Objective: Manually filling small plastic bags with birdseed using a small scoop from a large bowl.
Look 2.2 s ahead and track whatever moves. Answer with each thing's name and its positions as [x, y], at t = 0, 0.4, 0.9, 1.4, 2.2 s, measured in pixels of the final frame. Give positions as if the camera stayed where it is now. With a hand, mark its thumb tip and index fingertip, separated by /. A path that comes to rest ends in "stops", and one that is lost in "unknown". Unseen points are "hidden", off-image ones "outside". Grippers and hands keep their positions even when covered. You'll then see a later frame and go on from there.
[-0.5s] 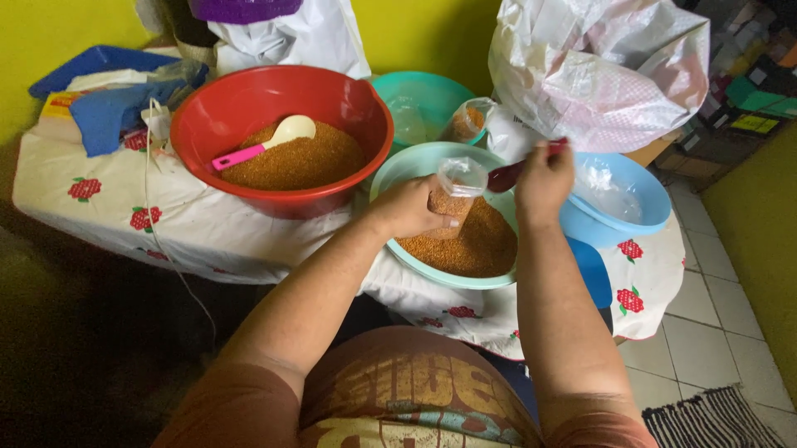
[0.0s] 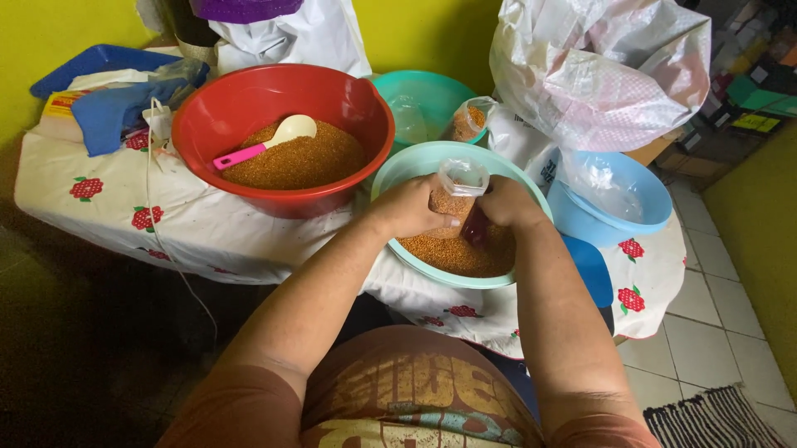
dark red plastic scoop: [476, 228] [499, 187] [501, 153] [477, 225] [502, 154]
right hand: [471, 192]/[478, 191] [530, 154]/[528, 161] [551, 135]/[553, 138] [471, 182]/[479, 181] [553, 134]/[554, 138]

